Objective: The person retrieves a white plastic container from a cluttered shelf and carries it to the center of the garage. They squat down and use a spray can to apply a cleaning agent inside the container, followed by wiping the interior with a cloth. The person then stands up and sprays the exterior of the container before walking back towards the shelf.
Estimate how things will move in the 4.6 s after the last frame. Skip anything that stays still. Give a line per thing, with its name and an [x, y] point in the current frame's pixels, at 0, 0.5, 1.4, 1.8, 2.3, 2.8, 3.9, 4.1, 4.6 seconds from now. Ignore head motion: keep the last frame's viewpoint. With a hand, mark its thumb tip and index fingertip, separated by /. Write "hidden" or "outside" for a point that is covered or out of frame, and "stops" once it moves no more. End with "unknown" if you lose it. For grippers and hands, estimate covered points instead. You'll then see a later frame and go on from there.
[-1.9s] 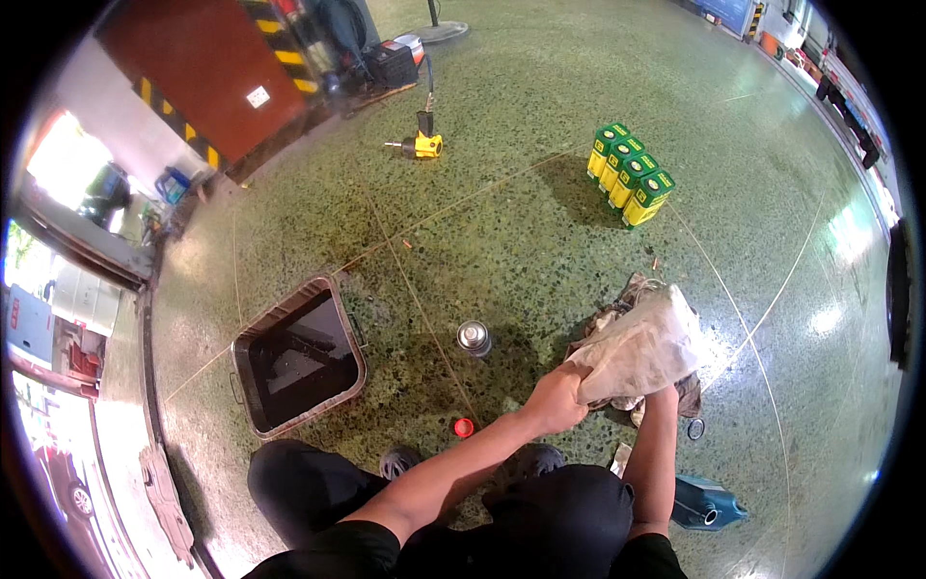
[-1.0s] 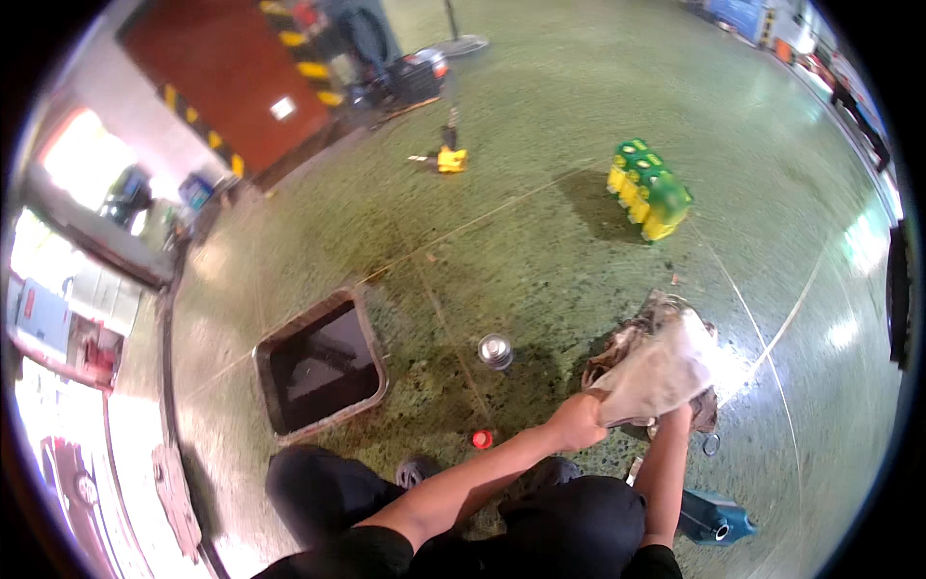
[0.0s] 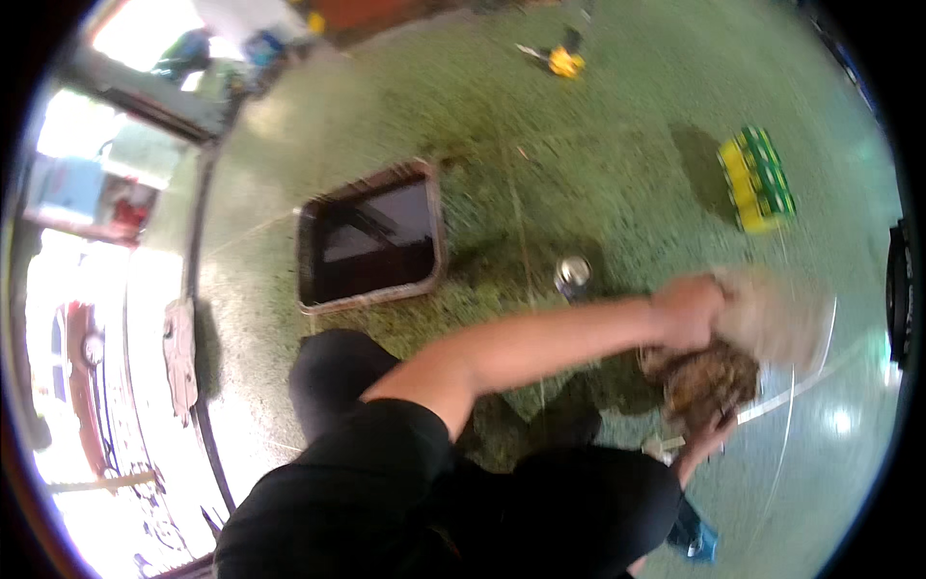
white cut-open plastic jug: [767, 316] [567, 100] [147, 453] [111, 428] [109, 285] [141, 160] [176, 135] [173, 130] [149, 135]
blue and white spray can: hidden hidden hidden hidden hidden [218, 79] [224, 82] [203, 77] [145, 84]
dirty brown rag: [705, 382] [663, 354] [663, 354] [663, 354] [663, 354] hidden hidden hidden hidden
left hand: [705, 324]/[721, 310] [497, 41]/[510, 24] [145, 481]/[149, 475] [108, 450]/[109, 450] [96, 298]/[100, 300] [128, 166]/[130, 169] [163, 125]/[165, 131] [161, 121]/[162, 127] [140, 127]/[140, 134]
right hand: [714, 404]/[737, 399] [731, 346]/[743, 325] [328, 442]/[337, 397] [261, 414]/[284, 389] [210, 157]/[226, 154] [229, 74]/[236, 79] [244, 83]/[251, 78] [226, 78]/[233, 72] [169, 83]/[177, 85]

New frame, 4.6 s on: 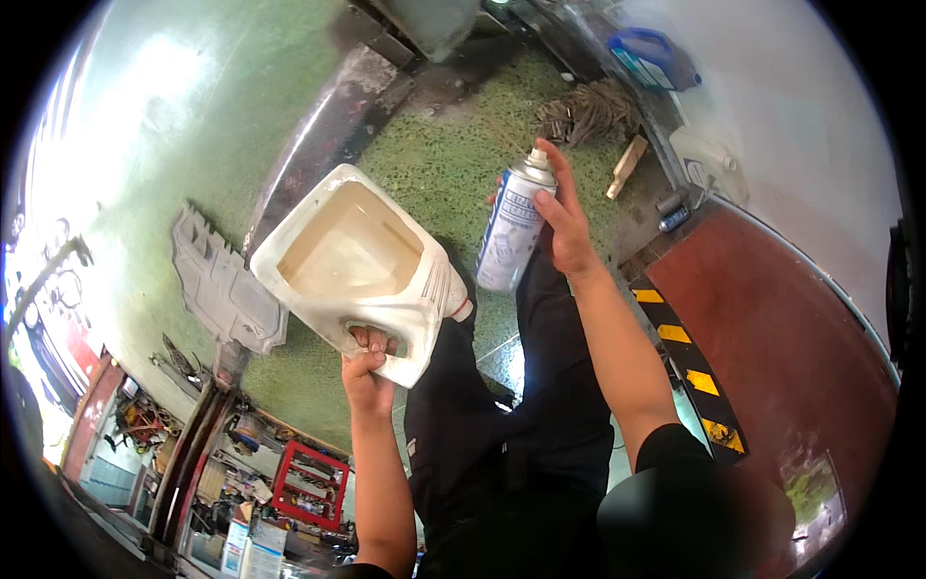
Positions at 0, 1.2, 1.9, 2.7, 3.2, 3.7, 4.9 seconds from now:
white cut-open plastic jug: [359, 272] [195, 268] [82, 161] hidden hidden hidden hidden
blue and white spray can: [514, 224] [150, 186] hidden hidden hidden hidden hidden
left hand: [381, 359]/[363, 340] [192, 303]/[200, 292] [82, 171]/[84, 169] unknown
right hand: [543, 189]/[541, 142] [265, 93]/[280, 103] unknown

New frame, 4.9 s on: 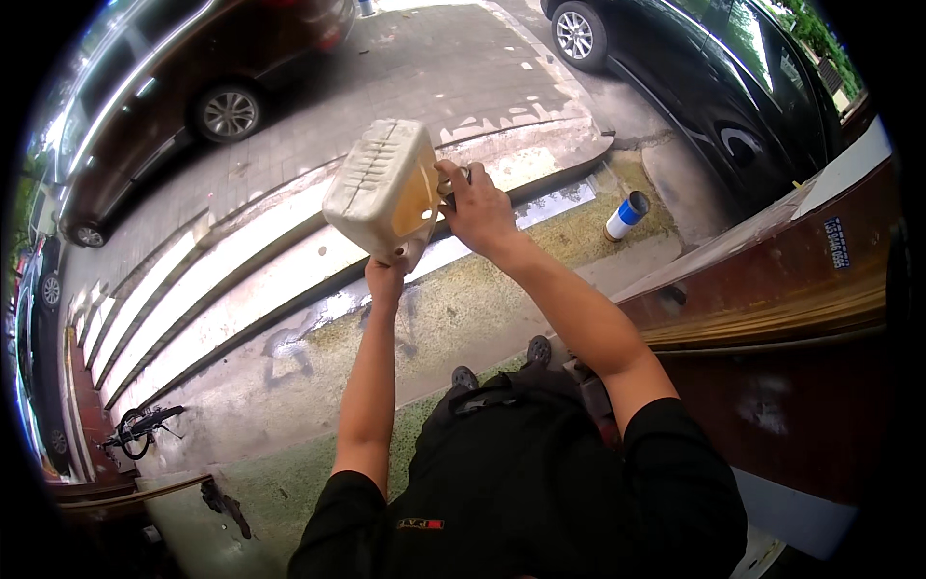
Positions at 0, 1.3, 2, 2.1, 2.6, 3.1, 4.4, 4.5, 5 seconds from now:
white cut-open plastic jug: [382, 193] [377, 167] [388, 163] [390, 166] [387, 173] [399, 186] [417, 181] [424, 182] [425, 186]
blue and white spray can: [453, 190] [437, 178] [439, 190] [432, 195] [474, 193] [462, 220] [479, 202] [490, 194] [484, 235]
left hand: [403, 258]/[400, 251] [395, 208]/[408, 202] [395, 202]/[410, 203] [396, 207]/[407, 203] [398, 216]/[403, 210] [402, 222]/[402, 211] [423, 251]/[421, 239] [424, 249]/[423, 237] [421, 241]/[417, 229]
right hand: [446, 209]/[444, 167] [425, 198]/[431, 149] [419, 199]/[429, 149] [420, 212]/[424, 161] [470, 212]/[463, 166] [457, 241]/[448, 192] [476, 214]/[475, 176] [486, 207]/[484, 169] [465, 237]/[467, 186]

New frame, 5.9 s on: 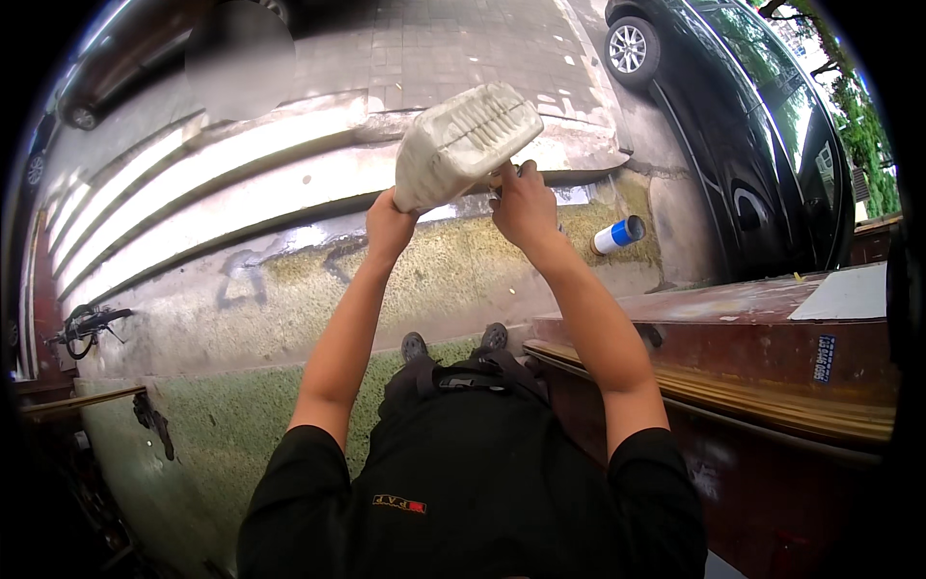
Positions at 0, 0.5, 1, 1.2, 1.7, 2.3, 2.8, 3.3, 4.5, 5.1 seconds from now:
white cut-open plastic jug: [463, 148] [455, 147] [426, 149] [429, 155] [440, 150] [430, 150] [444, 168] [443, 150] [416, 124] [368, 118]
blue and white spray can: [505, 181] [506, 183] [517, 168] [526, 173] [518, 164] [504, 163] [529, 164] [525, 194] [517, 491] [608, 504]
left hand: [425, 206]/[414, 192] [417, 216]/[416, 202] [429, 216]/[428, 204] [437, 214]/[433, 205] [453, 216]/[448, 205] [438, 231]/[436, 219] [443, 239]/[440, 226] [424, 219]/[424, 209] [394, 161]/[389, 157] [379, 175]/[379, 165]
right hand: [499, 202]/[504, 164] [498, 200]/[507, 160] [496, 182]/[513, 144] [499, 180]/[510, 142] [494, 171]/[505, 134] [473, 175]/[484, 132] [508, 173]/[522, 135] [510, 205]/[518, 164] [508, 480]/[516, 496] [595, 489]/[603, 504]

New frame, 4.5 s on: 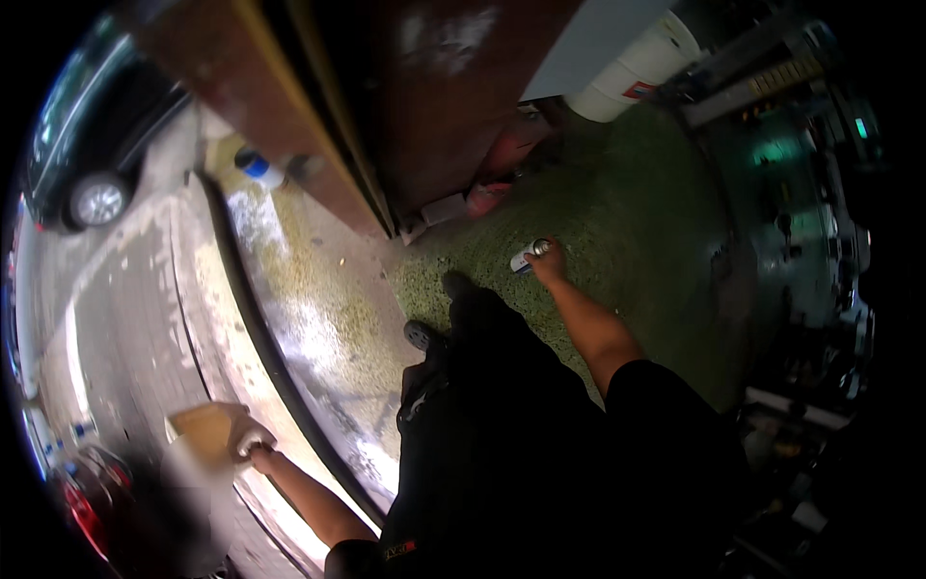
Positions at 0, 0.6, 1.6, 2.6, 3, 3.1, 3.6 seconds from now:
white cut-open plastic jug: [214, 439] [222, 507] [320, 525] [178, 396] [158, 315] [172, 310] [374, 262]
blue and white spray can: [528, 256] [543, 124] [527, 114] stops
left hand: [250, 447]/[249, 450] [258, 479]/[252, 479] [360, 534]/[355, 533] [201, 410]/[201, 412] [170, 338]/[173, 338] [182, 318]/[186, 315] [378, 287]/[379, 287]
right hand: [525, 253]/[544, 237] [529, 137]/[548, 123] [497, 237]/[505, 218] [410, 228]/[418, 206] [459, 299]/[473, 290] [473, 344]/[485, 338] [491, 428]/[492, 428]

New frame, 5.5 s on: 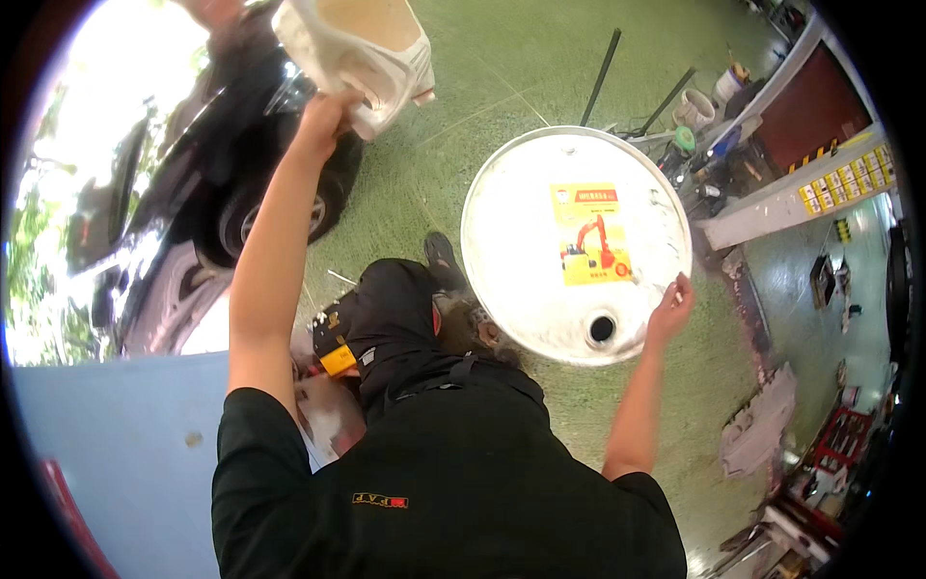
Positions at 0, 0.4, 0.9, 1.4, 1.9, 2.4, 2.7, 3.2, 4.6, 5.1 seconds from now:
white cut-open plastic jug: [359, 55] outside outside outside outside outside outside outside outside outside
left hand: [362, 96]/[360, 91] [428, 6]/[428, 3] outside outside outside outside outside outside outside outside
right hand: [672, 291]/[679, 281] [620, 135]/[623, 123] [508, 155]/[515, 169] [534, 69]/[546, 68] outside/[496, 2] outside outside outside outside outside

